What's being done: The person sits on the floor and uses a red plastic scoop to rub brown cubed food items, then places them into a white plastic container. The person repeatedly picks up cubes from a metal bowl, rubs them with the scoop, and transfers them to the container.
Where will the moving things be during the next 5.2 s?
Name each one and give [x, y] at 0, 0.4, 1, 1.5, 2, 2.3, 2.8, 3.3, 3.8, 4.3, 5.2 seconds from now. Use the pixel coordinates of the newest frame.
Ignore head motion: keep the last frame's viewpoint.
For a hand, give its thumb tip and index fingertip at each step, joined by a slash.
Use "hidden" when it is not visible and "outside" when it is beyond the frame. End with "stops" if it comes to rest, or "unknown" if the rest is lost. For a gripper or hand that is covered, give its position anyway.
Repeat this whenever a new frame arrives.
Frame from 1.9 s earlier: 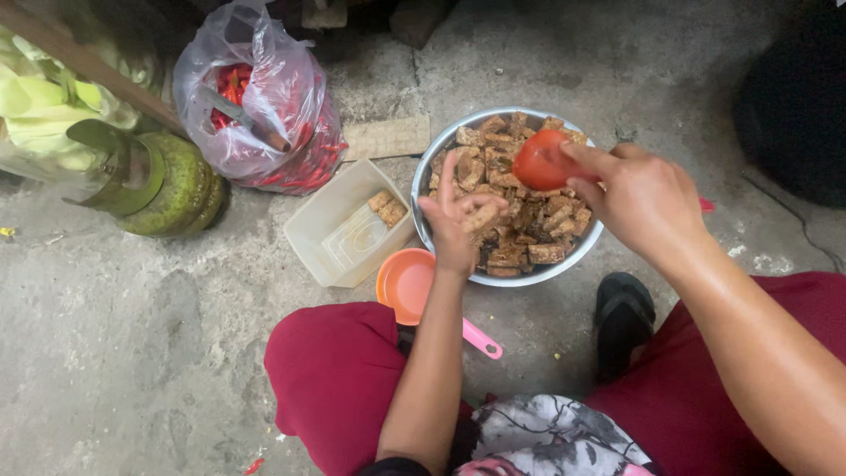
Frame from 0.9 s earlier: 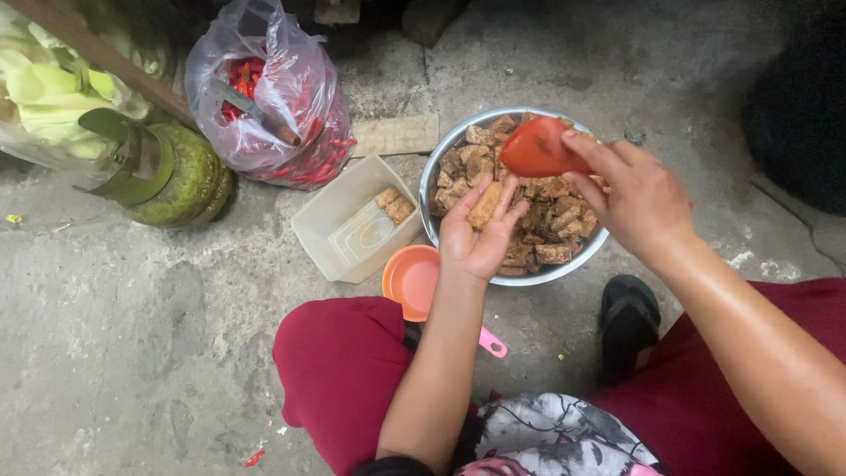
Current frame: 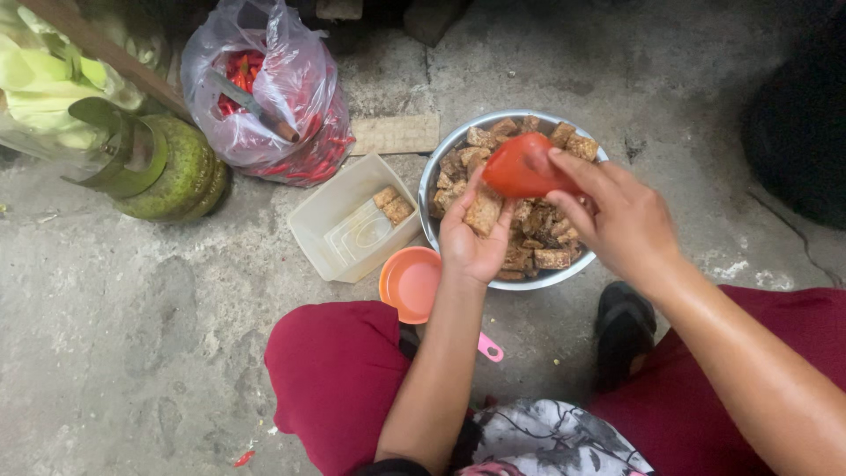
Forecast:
red plastic scoop: [524, 167] [502, 203] [521, 192] [571, 158] [619, 190] [606, 179] [606, 153] [525, 160] [504, 186] [504, 197] [547, 158]
brown tempeh cube: [482, 213] [488, 218] [496, 225] [418, 218] [388, 216] [387, 211] [384, 199] stops
brown tempeh cube: hidden hidden hidden hidden hidden hidden [453, 167] [468, 183] [474, 215] [477, 225] [493, 213]
left hand: [469, 192]/[481, 166] [468, 194]/[479, 170] [478, 191]/[502, 181] [386, 186]/[377, 186] [389, 225]/[380, 219] [394, 192]/[391, 190] [459, 172]/[450, 169] [427, 160]/[471, 147] [420, 194]/[477, 169] [421, 198]/[478, 178] [459, 231]/[457, 143]
right hand: [544, 207]/[547, 158] [544, 215]/[541, 168] [556, 210]/[556, 165] [601, 190]/[608, 140] [648, 215]/[655, 175] [640, 209]/[645, 161] [641, 188]/[651, 135] [555, 198]/[561, 147] [539, 216]/[536, 167] [542, 217]/[541, 165] [568, 202]/[571, 155]

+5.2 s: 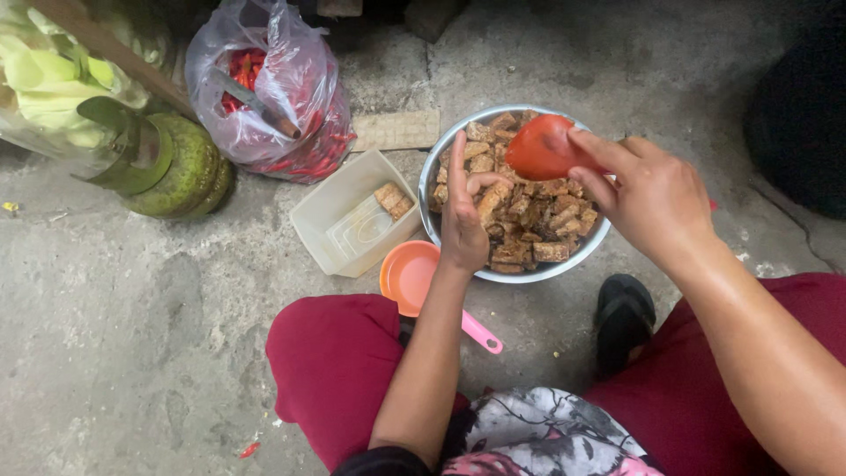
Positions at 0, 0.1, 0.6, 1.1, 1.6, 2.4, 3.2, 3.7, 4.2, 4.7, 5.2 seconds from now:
red plastic scoop: [545, 148] [527, 165] [537, 143] [503, 184] [545, 139] [501, 181] [497, 181] [521, 156] [506, 181] [503, 180] [526, 152]
brown tempeh cube: [492, 201] [487, 207] [481, 194] [479, 199] [477, 203] [467, 211] [465, 209] [475, 200] [471, 209] [466, 211] [474, 196]
left hand: [458, 217]/[457, 134] [455, 217]/[459, 134] [440, 199]/[447, 133] [435, 202]/[444, 133] [414, 180]/[463, 150] [462, 182]/[469, 154] [457, 178]/[480, 148] [410, 185]/[475, 155] [413, 179]/[482, 152] [405, 184]/[477, 153] [405, 182]/[478, 154]
right hand: [565, 190]/[568, 145] [559, 191]/[560, 145] [564, 186]/[567, 140] [546, 197]/[544, 148] [566, 175]/[569, 130] [543, 199]/[541, 154] [538, 204]/[537, 159] [540, 199]/[540, 154] [546, 204]/[543, 159] [540, 205]/[538, 157] [548, 192]/[544, 151]

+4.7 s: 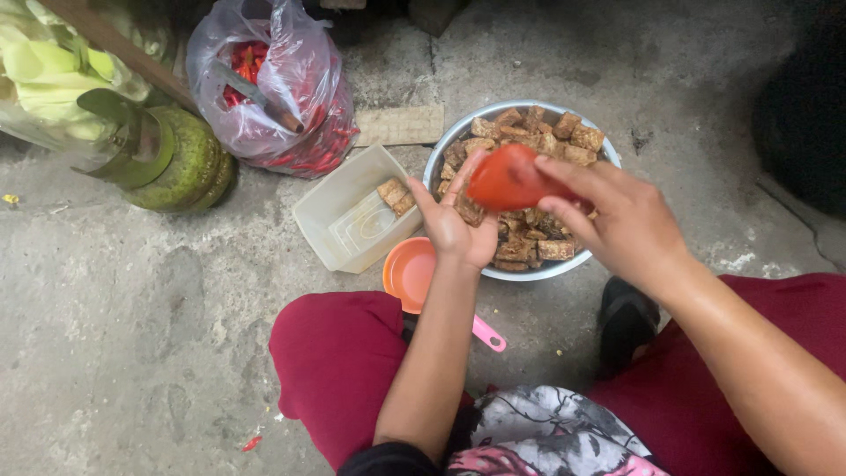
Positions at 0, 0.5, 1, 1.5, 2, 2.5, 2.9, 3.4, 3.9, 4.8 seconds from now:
red plastic scoop: [508, 178] [531, 150] [498, 189] [504, 191] [519, 170] [557, 126] [559, 141] [566, 155] [579, 147] [596, 129]
brown tempeh cube: [469, 209] [477, 194] [474, 216] [467, 188] [475, 200] [528, 225] [519, 231] [507, 218] [496, 207] [481, 192]
left hand: [407, 181]/[481, 151] [408, 180]/[481, 151] [410, 182]/[474, 149] [410, 181]/[467, 148] [413, 181]/[474, 145] [456, 168]/[548, 165] [457, 173]/[538, 168] [453, 173]/[522, 160] [502, 197]/[533, 178] [464, 177]/[476, 171]
right hand: [545, 205]/[544, 155] [553, 191]/[550, 149] [537, 215]/[534, 170] [540, 219]/[532, 179] [550, 195]/[543, 155] [585, 158]/[597, 113] [590, 168]/[596, 126] [593, 181]/[601, 137] [600, 179]/[611, 136] [621, 165]/[640, 111]

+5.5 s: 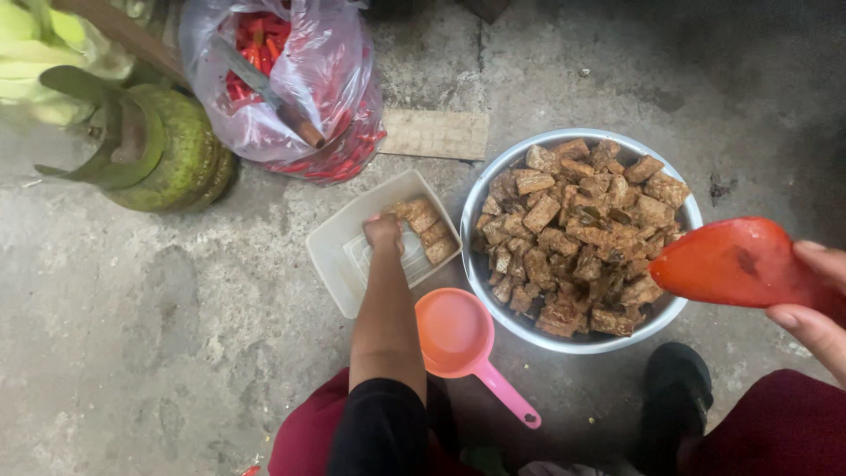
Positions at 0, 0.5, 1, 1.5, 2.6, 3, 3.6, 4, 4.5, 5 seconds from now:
red plastic scoop: [730, 263] [737, 285] [817, 257] outside [673, 284] [678, 282] [665, 275] [655, 271] [695, 268] [611, 284]
brown tempeh cube: hidden hidden hidden hidden [566, 263] [581, 288] [557, 263] [550, 258] [555, 244] [550, 270]
left hand: [393, 212]/[385, 211] [399, 195]/[384, 216] [579, 188]/[575, 172] [580, 196]/[570, 190] [507, 235]/[581, 215] [538, 268]/[560, 209] [502, 237]/[565, 216] [537, 233]/[557, 214] [539, 232]/[546, 198] [541, 234]/[567, 210]
right hand: [774, 309]/[807, 258] [784, 327]/[812, 277] outside outside [695, 332]/[722, 271] [700, 336]/[722, 275] [683, 324]/[704, 268] [682, 321]/[702, 265] [729, 319]/[770, 258] [661, 324]/[681, 268]

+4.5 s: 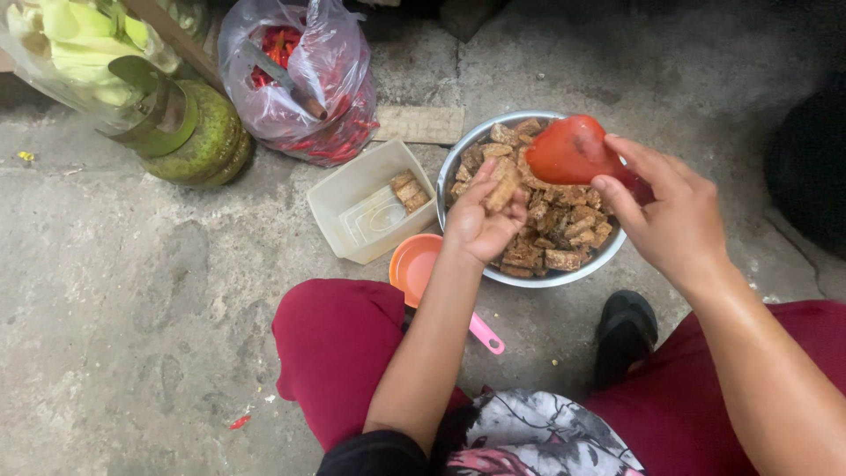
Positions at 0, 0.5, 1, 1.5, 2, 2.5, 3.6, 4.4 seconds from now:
red plastic scoop: [570, 151] [524, 178] [533, 173] [552, 156] [564, 157] [543, 184] [530, 178] [572, 141]
brown tempeh cube: [502, 188] [498, 206] [497, 206] [504, 201] [510, 200] [513, 213] [496, 211] [498, 189]
left hand: [489, 177]/[494, 153] [488, 175]/[508, 158] [478, 178]/[500, 160] [446, 186]/[507, 168] [447, 179]/[517, 163] [471, 181]/[527, 161] [459, 177]/[497, 162] [485, 178]/[509, 158]
right hand: [595, 183]/[611, 136] [560, 204]/[567, 160] [565, 198]/[568, 156] [570, 199]/[575, 158] [582, 199]/[587, 154] [581, 200]/[588, 155] [568, 194]/[574, 153] [595, 176]/[612, 132]

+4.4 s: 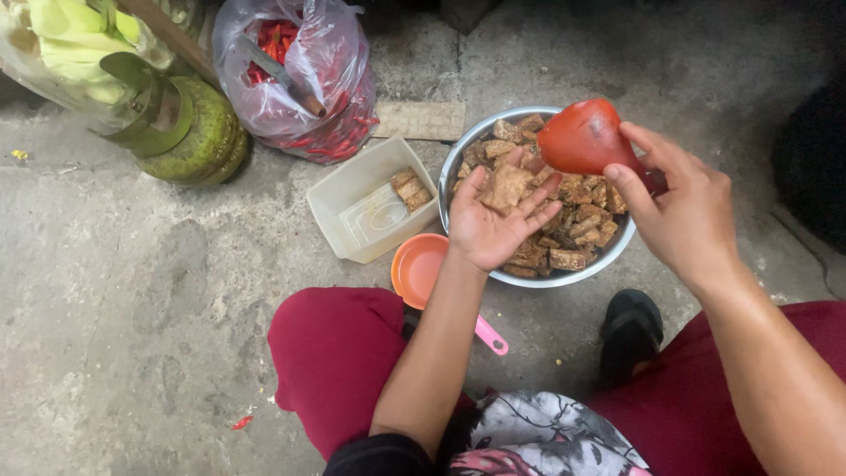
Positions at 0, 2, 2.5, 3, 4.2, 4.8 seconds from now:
red plastic scoop: [583, 138] [683, 182] [609, 173] [650, 111] [670, 140] [666, 150]
brown tempeh cube: [505, 188] [408, 247] hidden hidden hidden hidden
left hand: [491, 175]/[516, 154] [401, 211]/[399, 214] [569, 173]/[586, 172] [521, 206]/[509, 177] [446, 250]/[441, 250] [504, 257]/[514, 241]
right hand: [607, 175]/[626, 128] [697, 199]/[709, 164] [638, 198]/[649, 153] [677, 143]/[704, 98] [703, 176]/[723, 134] [697, 186]/[715, 140]

